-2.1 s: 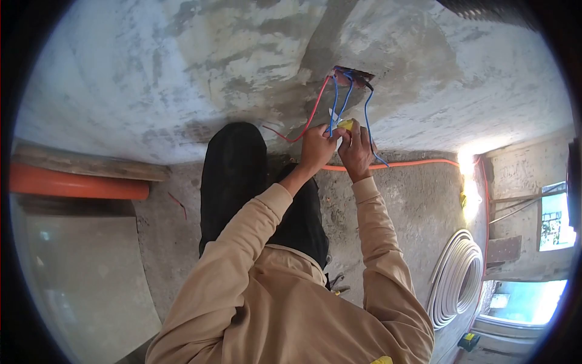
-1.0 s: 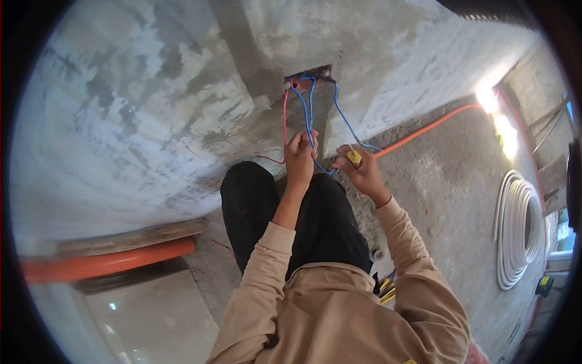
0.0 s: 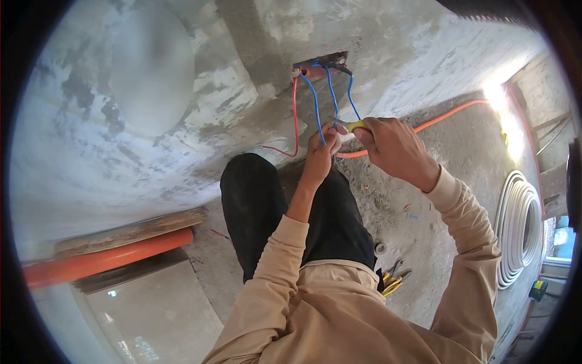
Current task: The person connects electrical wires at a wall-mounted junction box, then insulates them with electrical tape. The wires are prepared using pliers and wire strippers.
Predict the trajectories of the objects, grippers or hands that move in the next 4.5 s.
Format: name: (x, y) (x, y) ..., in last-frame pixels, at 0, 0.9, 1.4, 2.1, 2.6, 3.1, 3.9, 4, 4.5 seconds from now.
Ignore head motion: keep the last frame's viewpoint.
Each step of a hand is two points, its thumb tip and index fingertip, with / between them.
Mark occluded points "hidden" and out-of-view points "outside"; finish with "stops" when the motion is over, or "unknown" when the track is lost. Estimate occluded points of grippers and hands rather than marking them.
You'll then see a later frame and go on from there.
yellow-handled knife: (355, 126) (334, 126) (337, 123) (351, 121) (350, 120) (350, 136) (295, 114) (289, 114) (301, 107)
long blue wire: (336, 118) (338, 115) (343, 115) (327, 121) (330, 116) (328, 129) (278, 92) (286, 89) (291, 96)
short blue wire: (316, 106) (336, 104) (335, 103) (326, 104) (315, 102) (310, 105) stops
left hand: (336, 129)/(344, 133) (341, 131)/(345, 136) (347, 130)/(340, 145) (346, 127)/(333, 148) (325, 138)/(329, 128) (356, 181)/(340, 151) (275, 92)/(273, 97) (281, 89)/(277, 96) (299, 102)/(288, 102)
right hand: (363, 135)/(370, 134) (338, 130)/(345, 130) (346, 132)/(357, 128) (355, 131)/(363, 113) (334, 127)/(342, 121) (337, 146)/(329, 145) (304, 121)/(283, 121) (294, 120)/(279, 117) (301, 114)/(293, 107)

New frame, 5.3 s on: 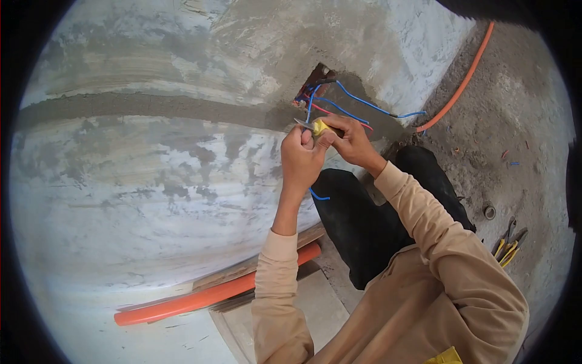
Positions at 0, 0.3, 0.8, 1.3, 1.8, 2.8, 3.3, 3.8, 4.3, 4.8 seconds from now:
yellow-handled knife: (319, 127) (337, 111) (316, 129) (315, 129) (312, 128) (312, 130) (313, 130) (318, 121) (328, 119) (344, 189)
short blue wire: (344, 109) (358, 105) (344, 101) stops
left hand: (334, 132)/(309, 146) (339, 126)/(312, 145) (327, 134)/(308, 146) (330, 132)/(310, 146) (323, 130)/(305, 148) (326, 133)/(311, 147) (325, 132)/(316, 140) (325, 124)/(308, 147) (295, 130)/(306, 148) (302, 133)/(311, 143)
right hand: (322, 130)/(318, 122) (338, 116)/(335, 111) (317, 136)/(314, 129) (318, 135)/(315, 127) (314, 134)/(313, 121) (314, 138)/(308, 128) (315, 137)/(308, 127) (319, 131)/(320, 117) (307, 127)/(309, 126) (335, 195)/(344, 194)

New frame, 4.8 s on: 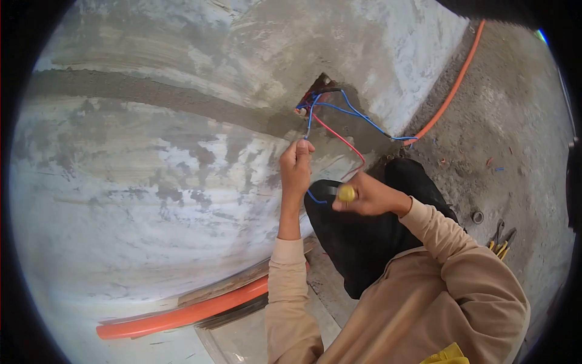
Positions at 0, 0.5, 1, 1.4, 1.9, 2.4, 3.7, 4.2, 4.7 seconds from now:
yellow-handled knife: (346, 193) (332, 151) (331, 153) (332, 151) (331, 150) (329, 146) (323, 127) (450, 186) (474, 254)
long blue wire: (306, 136) (308, 140) (308, 141) (309, 139) (309, 139) (309, 138) (308, 135) (308, 137) (330, 138)
left hand: (303, 139)/(310, 150) (305, 142)/(314, 144) (306, 142)/(314, 144) (305, 141)/(313, 144) (307, 142)/(313, 144) (306, 143)/(312, 145) (299, 138)/(305, 139) (307, 126)/(312, 124) (328, 128)/(331, 123)
right hand: (337, 199)/(345, 198) (328, 159)/(338, 171) (328, 160)/(334, 172) (329, 158)/(331, 169) (328, 157)/(330, 169) (329, 150)/(332, 153) (321, 137)/(319, 129) (451, 201)/(453, 190) (491, 250)/(501, 251)

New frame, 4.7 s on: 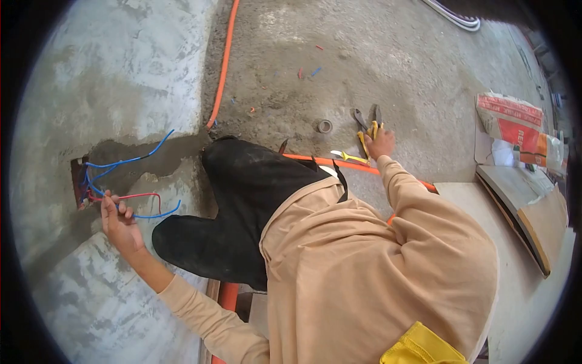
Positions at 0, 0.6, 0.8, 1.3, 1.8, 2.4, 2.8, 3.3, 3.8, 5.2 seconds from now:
yellow-handled combination pliers: (377, 125) (297, 116) (141, 181) (89, 208) (86, 214) (83, 209) (81, 220) (153, 247) (113, 240) (101, 235)
long blue wire: (114, 204) (108, 227) (103, 228) (102, 227) (103, 228) (103, 226) stops
left hand: (104, 200)/(107, 190) (97, 215)/(99, 212) (92, 217)/(94, 214) (94, 219)/(90, 211) (94, 219)/(90, 211) (95, 220)/(92, 210) (96, 220)/(92, 211) (97, 218)/(93, 211) stops
right hand: (363, 140)/(374, 132) (303, 129)/(303, 120) (200, 168)/(183, 161) (144, 174)/(133, 163) (139, 178)/(134, 170) (139, 163)/(124, 155) (134, 174)/(130, 167) (198, 209)/(183, 207) (176, 219)/(151, 208) (160, 204)/(137, 195)

